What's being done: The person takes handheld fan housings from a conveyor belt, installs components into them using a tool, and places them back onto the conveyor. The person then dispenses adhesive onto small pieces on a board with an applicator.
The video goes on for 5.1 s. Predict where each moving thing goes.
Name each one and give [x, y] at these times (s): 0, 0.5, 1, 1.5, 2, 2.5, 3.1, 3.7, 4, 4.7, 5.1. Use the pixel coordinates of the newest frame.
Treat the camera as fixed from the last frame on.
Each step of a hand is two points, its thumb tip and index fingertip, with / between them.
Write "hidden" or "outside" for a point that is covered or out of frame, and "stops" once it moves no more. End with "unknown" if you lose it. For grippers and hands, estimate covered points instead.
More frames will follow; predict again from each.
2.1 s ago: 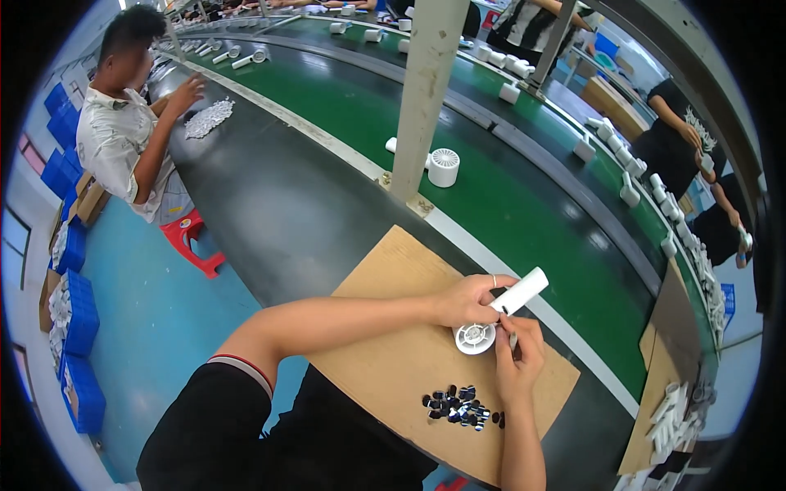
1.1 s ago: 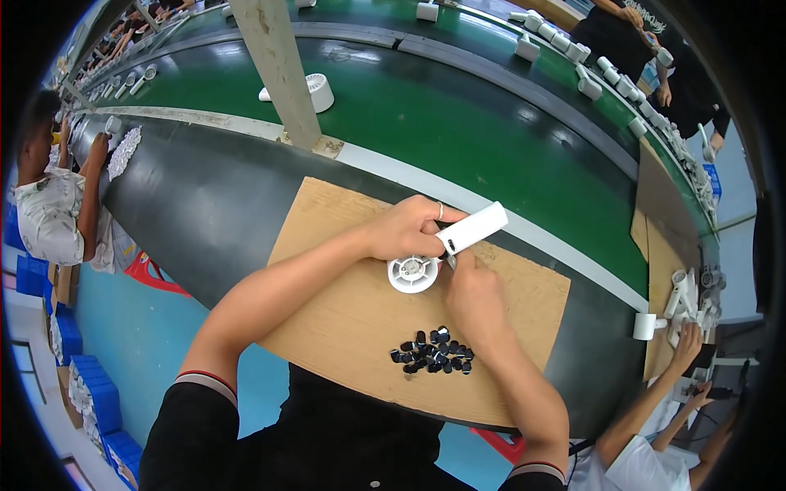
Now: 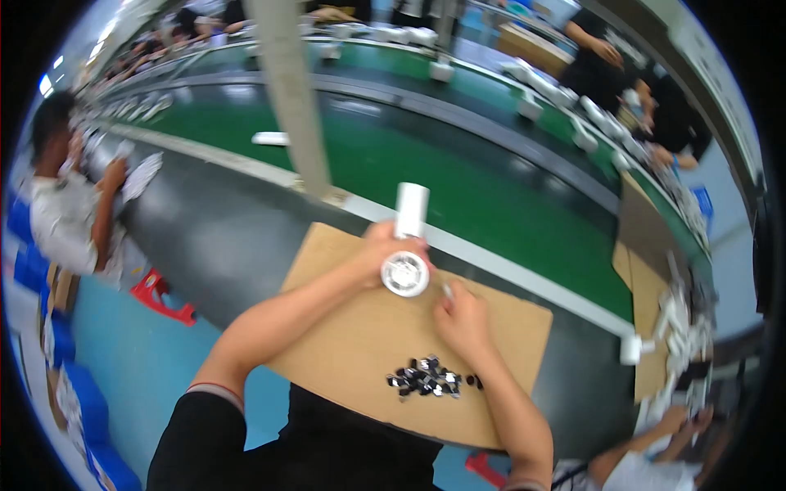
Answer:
white handheld fan housing: [408, 243] [408, 209] [328, 138] stops
white handheld fan housing: [635, 350] [616, 333] [592, 313] [422, 270] [416, 275] [419, 281] [416, 281] [423, 285] [422, 286] [382, 237] [397, 243]
small silver hand tool: [447, 291] [449, 315] [451, 340] [453, 367] [459, 349] [457, 297] [452, 299] [439, 298] [439, 298] [430, 302] [422, 298]
small black oval cover: hidden hidden hidden hidden [422, 345] [411, 284] [411, 285] [420, 290] [419, 291] hidden hidden
left hand: [423, 241]/[420, 240] [368, 190]/[394, 196] [375, 195]/[395, 187] [410, 232]/[439, 234] [424, 261]/[440, 246] [428, 270]/[443, 256] [423, 282]/[443, 253] [419, 287]/[446, 260] [417, 290]/[447, 264] [407, 235]/[421, 220] [409, 238]/[414, 235]
right hand: [440, 301]/[447, 301] [616, 313]/[628, 309] [581, 317]/[609, 303] [444, 366]/[447, 352] [446, 350]/[449, 341] [439, 290]/[442, 282] [436, 295]/[438, 288] [438, 305]/[442, 299] [437, 307]/[440, 301] [433, 313]/[437, 307] [430, 308]/[434, 304]

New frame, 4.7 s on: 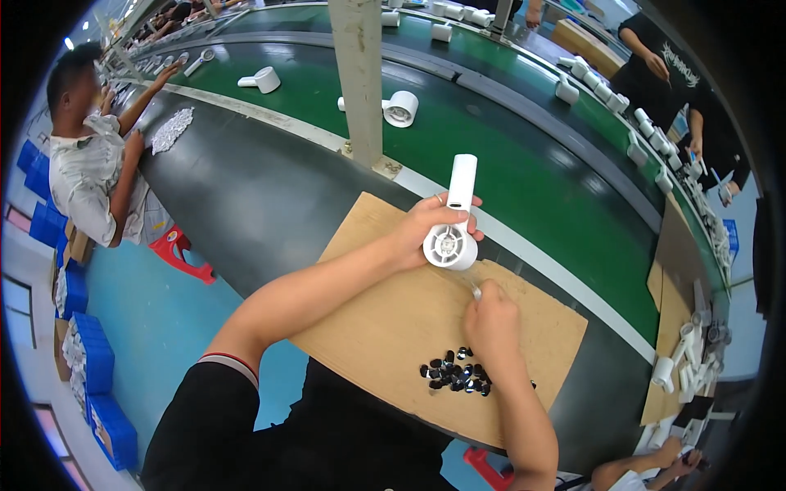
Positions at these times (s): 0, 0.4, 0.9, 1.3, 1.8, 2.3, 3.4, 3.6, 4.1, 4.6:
white handheld fan housing: [456, 217] [491, 230] [516, 215] [517, 146] stops
white handheld fan housing: [663, 373] [663, 373] [663, 373] [663, 373] [663, 373] [659, 360] [626, 361] [620, 345] [493, 261] [479, 253]
small silver hand tool: [475, 291] [467, 285] [463, 287] [460, 284] [500, 273] hidden hidden hidden hidden hidden
left hand: [467, 218]/[480, 204] [468, 220]/[472, 218] [437, 171]/[454, 172] [437, 175]/[464, 178] [450, 197]/[467, 196] [458, 207]/[471, 203] [457, 216]/[471, 208] [464, 229]/[478, 218] [476, 240]/[496, 236] [460, 223]/[477, 235]
right hand: [476, 303]/[482, 297] [474, 297]/[479, 293] [473, 298]/[475, 294] [470, 297]/[474, 293] [501, 284]/[506, 282] [652, 364]/[668, 362] [608, 383]/[610, 382] [590, 373]/[605, 374] [622, 350]/[638, 344] [643, 369]/[661, 380]

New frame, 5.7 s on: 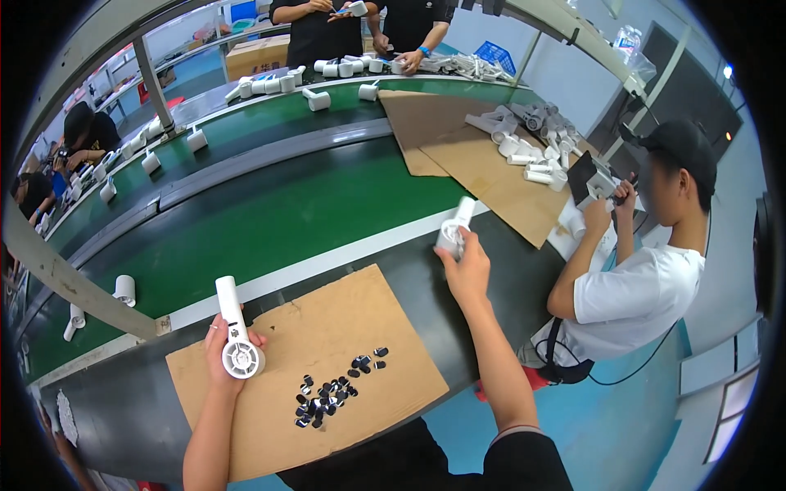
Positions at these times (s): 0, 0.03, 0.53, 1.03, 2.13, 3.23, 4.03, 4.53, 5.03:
white handheld fan housing: [236, 331] [237, 330] [237, 335] [235, 333] [235, 343] [227, 350] [232, 352] [241, 350] [208, 336]
white handheld fan housing: [457, 228] [460, 233] [468, 244] stops
small silver hand tool: hidden hidden [400, 200] [384, 341] [287, 344] [294, 329] [286, 342] [291, 347] [277, 350]
small black oval cover: hidden hidden hidden [358, 350] [231, 350] [236, 352] [239, 355] [247, 354] hidden
left hand: [218, 318]/[239, 306] [219, 317]/[241, 306] [217, 319]/[237, 308] [226, 326]/[247, 308] [250, 335]/[258, 308] [256, 351]/[261, 308] [260, 351]/[267, 309] [266, 350]/[274, 310] [231, 324]/[237, 324]
right hand: [440, 249]/[461, 230] [445, 253]/[465, 234] [412, 206]/[411, 204] [378, 339]/[366, 334] [278, 341]/[266, 337] [284, 339]/[294, 337] [292, 346]/[292, 338] [298, 349]/[299, 343] [289, 353]/[290, 346]

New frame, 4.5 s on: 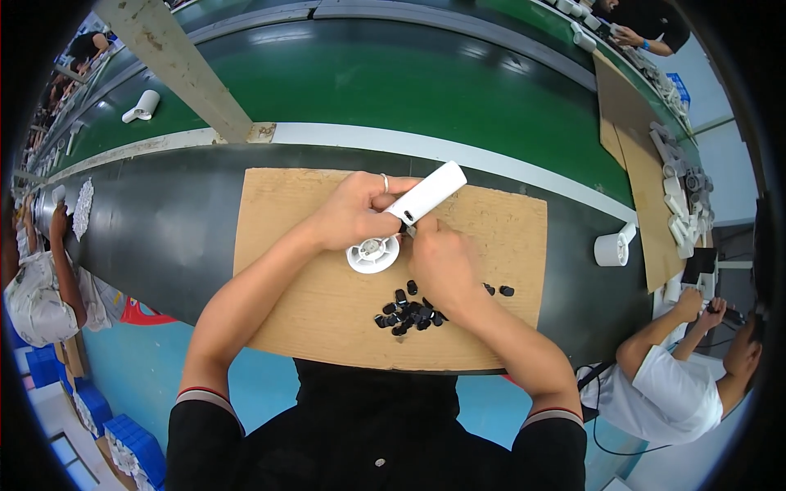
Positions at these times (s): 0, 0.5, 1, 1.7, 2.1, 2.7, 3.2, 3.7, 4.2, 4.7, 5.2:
white handheld fan housing: [404, 220] [375, 177] [337, 118] [159, 110] stops
white handheld fan housing: [615, 245] [615, 245] [615, 245] [595, 228] [375, 189] [388, 195] [391, 194] [388, 196] [383, 196] [386, 206] [388, 211]
small silver hand tool: [411, 231] [395, 226] [450, 218] [501, 264] [526, 288] [514, 282] [485, 232] [418, 211] [427, 212] [406, 215] [402, 221]
small black oval cover: [403, 227] hidden hidden [279, 91] [279, 91] [279, 91] [279, 91] hidden hidden hidden hidden
small black oval cover: hidden hidden hidden [505, 290] [505, 290] [499, 289] [472, 237] [390, 201] [390, 202] [392, 212] [393, 218]
left hand: [393, 224]/[424, 184] [368, 173]/[372, 176] [286, 111]/[326, 108] [330, 131]/[369, 128] [372, 160]/[405, 182] [386, 174]/[401, 166] [387, 182]/[405, 169] [378, 185]/[401, 162] [378, 202]/[397, 158] [380, 214]/[410, 171] [381, 216]/[416, 181]
right hand: [418, 238]/[424, 232] [405, 236]/[413, 230] [430, 214]/[449, 227] [578, 237]/[609, 222] [508, 289]/[511, 278] [507, 282]/[504, 270] [475, 238]/[479, 228] [407, 210]/[398, 196] [405, 217]/[409, 214] [409, 224]/[414, 220] [405, 231]/[415, 225]

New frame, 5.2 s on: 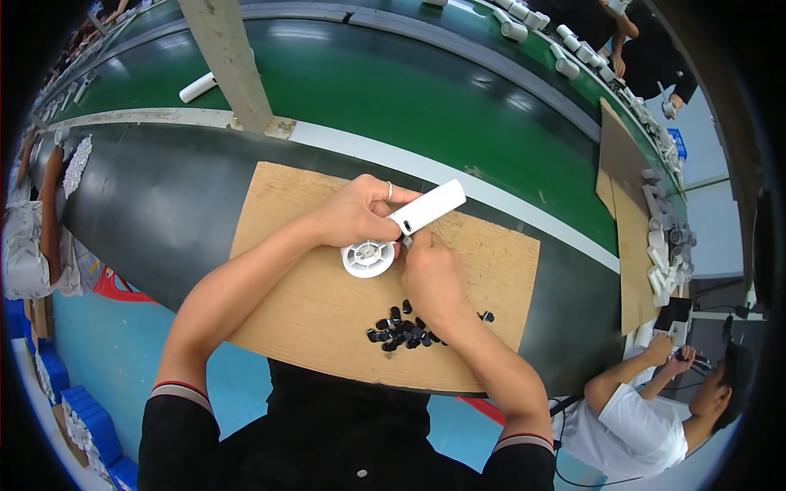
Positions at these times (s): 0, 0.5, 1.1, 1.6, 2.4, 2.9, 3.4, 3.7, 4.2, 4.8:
white handheld fan housing: [402, 230] [393, 227] [392, 224] [356, 163] [317, 85] stops
white handheld fan housing: hidden hidden [621, 226] [621, 226] [621, 226] [621, 226] [601, 207] [585, 194] [380, 179] [375, 186]
small silver hand tool: [407, 241] [403, 239] [423, 225] [425, 221] [394, 215] [390, 216] [605, 196] [586, 197] [472, 203] [495, 322]
left hand: [392, 233]/[429, 205] [391, 234]/[426, 203] [392, 230]/[421, 191] [354, 154]/[370, 137] [319, 123]/[344, 103] [340, 141]/[353, 125] [380, 188]/[392, 180] [389, 192]/[400, 169] [352, 153]/[389, 153] [370, 174]/[398, 166]
right hand: [408, 250]/[418, 246] [407, 253]/[415, 246] [399, 227]/[400, 213] [400, 216]/[398, 217] [378, 224]/[385, 224] [372, 225]/[379, 227] [577, 191]/[594, 192] [565, 188]/[585, 191] [446, 217]/[452, 214] [490, 325]/[495, 316]

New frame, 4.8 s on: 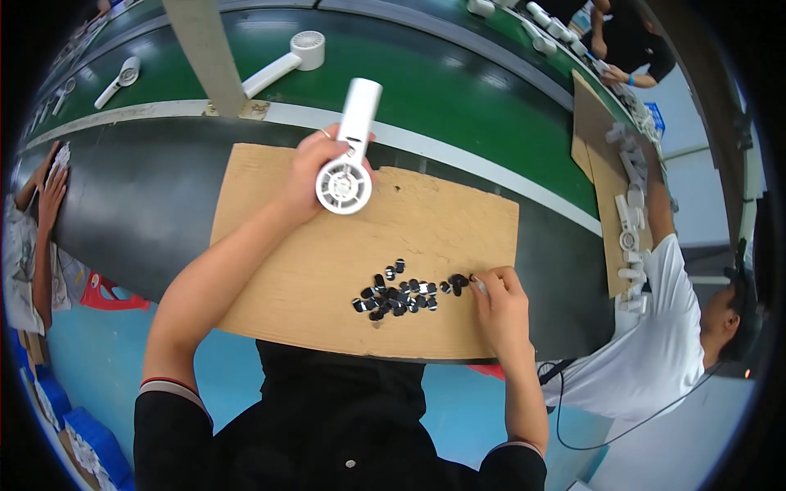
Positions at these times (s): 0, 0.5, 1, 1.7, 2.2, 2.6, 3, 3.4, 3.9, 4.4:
white handheld fan housing: [350, 150] [374, 175] [377, 175] [374, 179] [377, 186] [381, 193] [379, 180] [392, 180] [386, 183] [376, 168]
small silver hand tool: [480, 286] [481, 229] [419, 190] [412, 198] [399, 202] [395, 211] [393, 199] [429, 184] [422, 181] [415, 171]
small black oval cover: [473, 279] [444, 222] [369, 180] [374, 187] [378, 193] [382, 200] [380, 187] hidden hidden hidden
left hand: [344, 143]/[372, 135] [370, 173]/[389, 149] [373, 175]/[391, 152] [364, 189]/[395, 142] [363, 196]/[397, 151] [370, 204]/[408, 160] [375, 191]/[402, 144] [389, 188]/[409, 136] [385, 187]/[409, 140] [366, 174]/[372, 139]
right hand: [476, 289]/[480, 279] [459, 231]/[461, 221] [394, 185]/[392, 175] [400, 203]/[407, 201] [392, 210]/[397, 197] [387, 217]/[398, 206] [385, 207]/[394, 197] [408, 178]/[407, 174] [404, 181]/[402, 173] [400, 171]/[390, 179]

